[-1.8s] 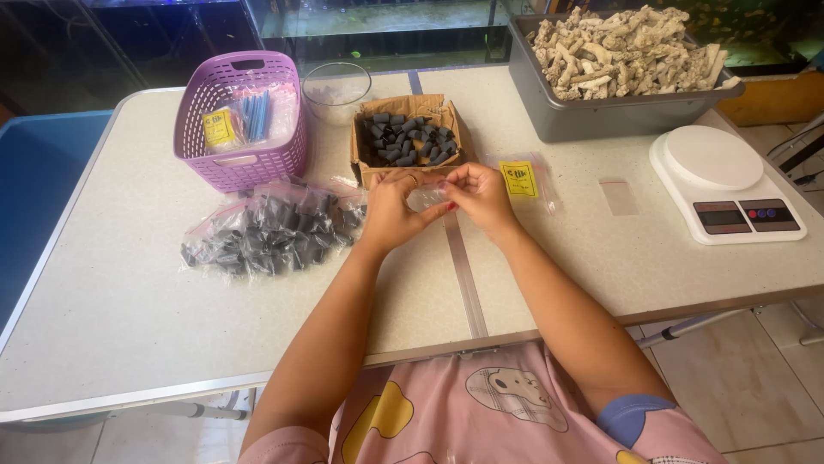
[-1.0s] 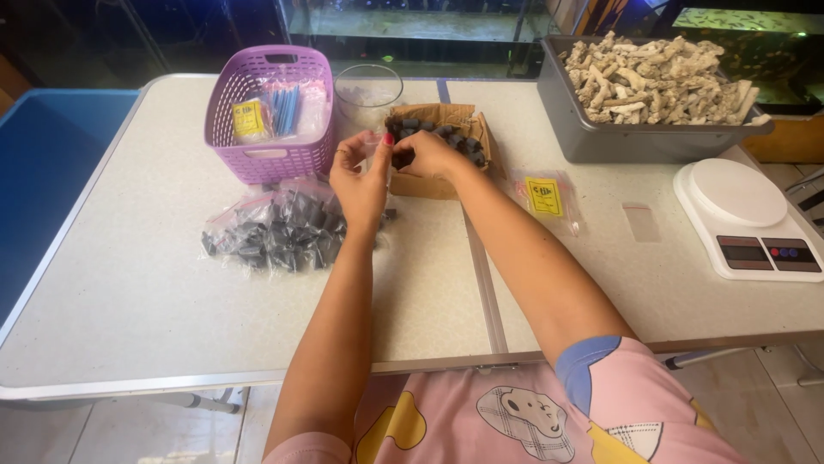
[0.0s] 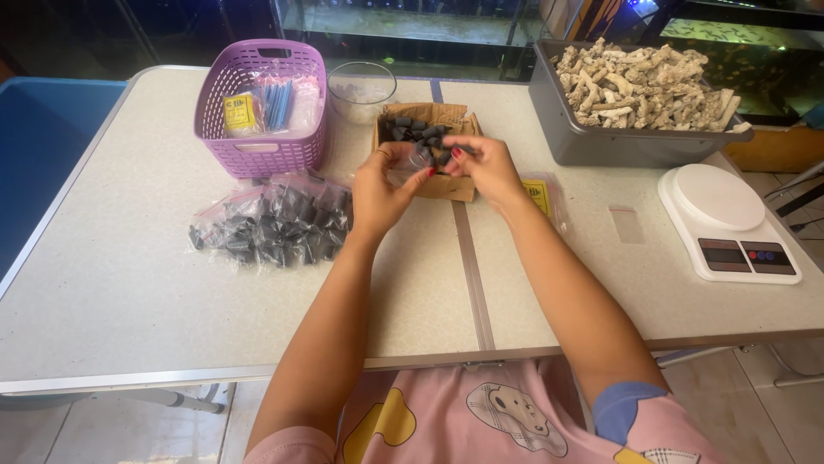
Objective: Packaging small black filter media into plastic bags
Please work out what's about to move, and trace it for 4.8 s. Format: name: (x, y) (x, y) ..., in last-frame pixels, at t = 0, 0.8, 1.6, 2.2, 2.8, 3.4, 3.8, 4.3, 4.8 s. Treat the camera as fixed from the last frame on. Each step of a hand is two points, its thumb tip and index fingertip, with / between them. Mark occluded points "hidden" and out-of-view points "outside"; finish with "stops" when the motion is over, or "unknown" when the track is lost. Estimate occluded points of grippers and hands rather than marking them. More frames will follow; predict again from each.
small clear zip bag: (409, 164) (444, 189) (446, 194) (459, 186) (462, 193) (454, 196) (452, 196) (449, 201) (452, 205)
black filter media pellet: (444, 157) (463, 174) (458, 185) (455, 192) (457, 200) (455, 207) stops
left hand: (437, 172)/(413, 154) (465, 202)/(445, 179) (460, 204)/(449, 181) (459, 208)/(451, 199) (463, 192)/(454, 176) (447, 180)/(445, 181) (443, 182)/(441, 184) (453, 188)/(450, 188) (456, 189)/(455, 190)
right hand: (453, 151)/(446, 139) (470, 169)/(477, 163) (452, 180)/(446, 196) (472, 176)/(470, 177) (467, 184)/(468, 161) (462, 186)/(463, 183) (460, 187)/(461, 187) (453, 192)/(454, 190) (454, 192)/(454, 190)

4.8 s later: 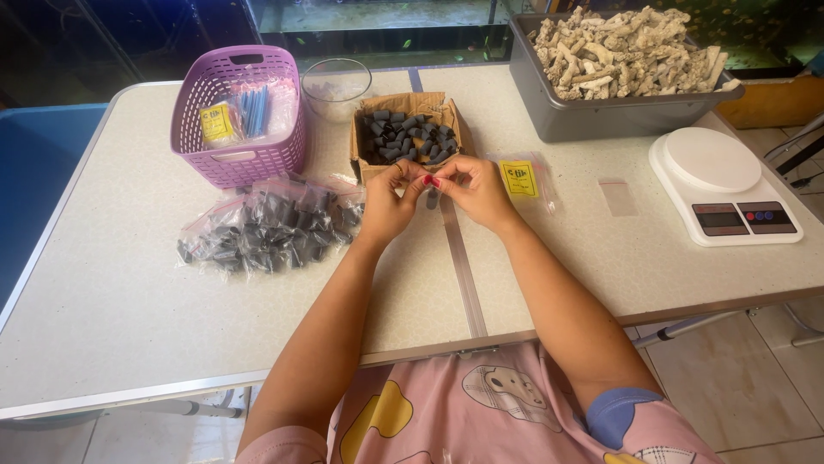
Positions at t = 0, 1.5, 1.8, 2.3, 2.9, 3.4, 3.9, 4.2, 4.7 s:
small clear zip bag: (430, 193) (286, 150) (237, 199) hidden hidden hidden hidden hidden hidden
black filter media pellet: (433, 200) (291, 164) (243, 209) hidden hidden hidden hidden hidden hidden
small clear zip bag: hidden hidden hidden hidden hidden hidden hidden (537, 178) (553, 143)
left hand: (433, 177)/(432, 178) (266, 125)/(272, 130) (213, 177)/(207, 183) (275, 156)/(237, 183) (306, 184)/(249, 198) (423, 168)/(415, 156) (522, 243)/(509, 206) (521, 241)/(508, 206) (518, 234)/(505, 199)
right hand: (430, 180)/(431, 178) (418, 206)/(417, 203) (422, 202)/(420, 197) (445, 171)/(444, 167) (559, 171)/(553, 169) (554, 178)/(555, 168) (538, 181)/(534, 173) (545, 179)/(542, 167) (573, 139)/(569, 132)

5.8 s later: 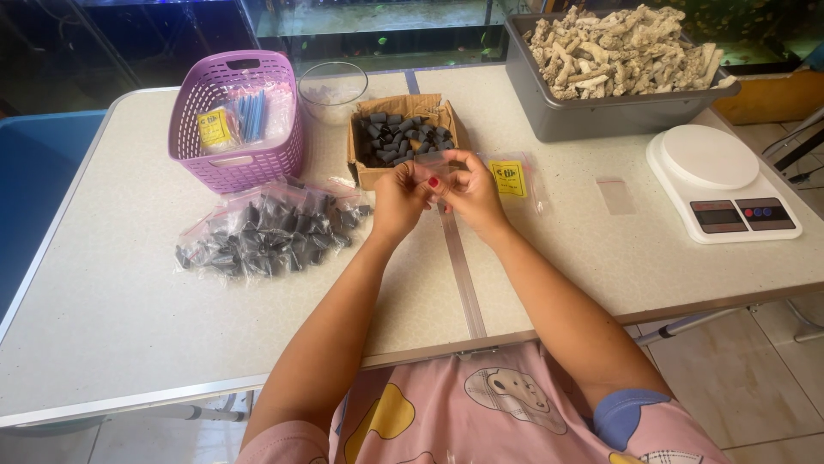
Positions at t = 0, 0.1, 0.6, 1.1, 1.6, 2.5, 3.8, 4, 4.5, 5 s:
small clear zip bag: (433, 165) (436, 166) (449, 177) (445, 170) (446, 165) (434, 184) (436, 181) (436, 179) (430, 179) (429, 178)
right hand: (428, 179)/(442, 159) (427, 173)/(428, 179) (451, 160)/(456, 174) (438, 174)/(440, 173) (444, 171)/(448, 178) (431, 171)/(430, 174) (437, 172)/(438, 170) stops

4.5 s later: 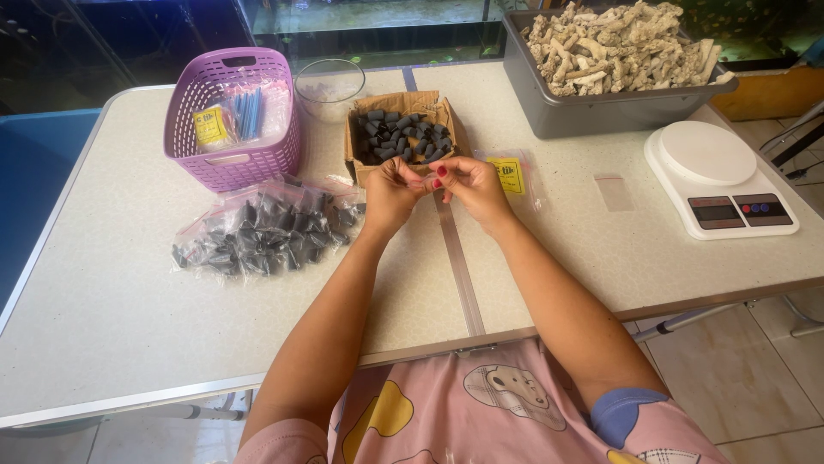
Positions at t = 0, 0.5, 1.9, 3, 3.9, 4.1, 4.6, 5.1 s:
small clear zip bag: (429, 177) (428, 176) (429, 169) (434, 160) (431, 164) (436, 167) (439, 174) (441, 176)
left hand: (447, 179)/(426, 181) (445, 180)/(441, 170) (428, 157)/(436, 155) (433, 171)/(428, 172) (434, 167)/(429, 169) (430, 167)/(434, 172) (436, 182)/(432, 182) (434, 185)/(434, 182)
right hand: (437, 167)/(432, 165) (439, 167)/(436, 167) (422, 195)/(430, 194) (438, 164)/(437, 170) (437, 159)/(435, 170) (446, 156)/(439, 175) (439, 179)/(441, 173) (447, 168)/(447, 171)

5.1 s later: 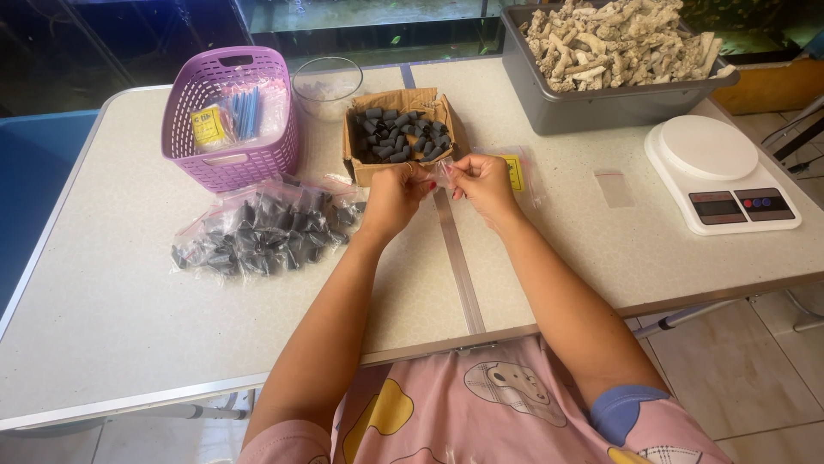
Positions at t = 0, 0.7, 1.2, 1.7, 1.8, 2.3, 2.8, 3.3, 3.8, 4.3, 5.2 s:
small clear zip bag: (439, 175) (439, 185) (433, 186) (431, 191) (431, 190) (381, 153) (351, 141) (352, 142) (386, 153) (416, 168) (419, 171)
black filter media pellet: hidden hidden hidden hidden hidden hidden hidden hidden (424, 134) (432, 156) (426, 162)
left hand: (432, 185)/(432, 182) (449, 204)/(439, 176) (445, 206)/(430, 179) (441, 214)/(432, 183) (439, 214)/(430, 186) (406, 155)/(380, 145) (370, 132)/(347, 133) (373, 135)/(350, 133) (412, 162)/(387, 138) (436, 184)/(417, 155) (433, 182)/(426, 157)
right hand: (445, 168)/(445, 170) (442, 175)/(444, 174) (433, 183)/(441, 182) (434, 202)/(441, 193) (432, 204)/(440, 194) (447, 157)/(448, 154) (386, 164)/(378, 147) (379, 153)/(378, 151) (432, 129)/(433, 120) (433, 160)/(440, 149) (421, 176)/(427, 177)

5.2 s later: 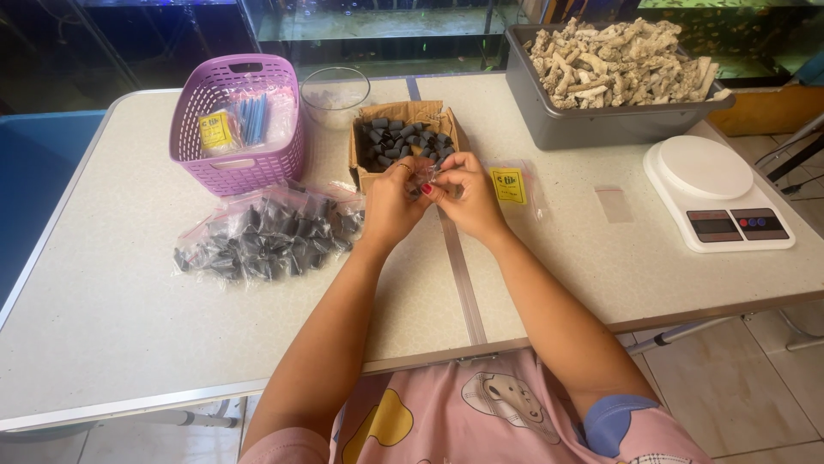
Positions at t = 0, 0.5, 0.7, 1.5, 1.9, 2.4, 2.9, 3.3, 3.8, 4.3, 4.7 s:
small clear zip bag: (422, 180) (437, 179) (442, 181) (442, 184) (437, 183) (433, 177) (431, 181) (435, 182) (436, 185) (433, 188) (430, 189)
black filter media pellet: (430, 171) (435, 184) (437, 188) (435, 193) (435, 198) (434, 191) (431, 194) (435, 193) (436, 196) stops
left hand: (437, 191)/(430, 167) (449, 194)/(439, 174) (442, 200)/(434, 188) (454, 196)/(441, 182) (434, 172)/(433, 169) (422, 165)/(421, 165) (419, 166)/(418, 167) (429, 170)/(426, 167) (428, 172)/(428, 171) (429, 174)/(428, 175) (426, 174)/(424, 178)
right hand: (425, 185)/(430, 186) (440, 170)/(436, 178) (446, 168)/(444, 172) (445, 174)/(450, 155) (442, 174)/(443, 167) (442, 171)/(444, 165) (439, 172)/(442, 166) (440, 172)/(442, 167) (440, 174)/(442, 172) (435, 175)/(435, 173) (432, 178)/(434, 176)

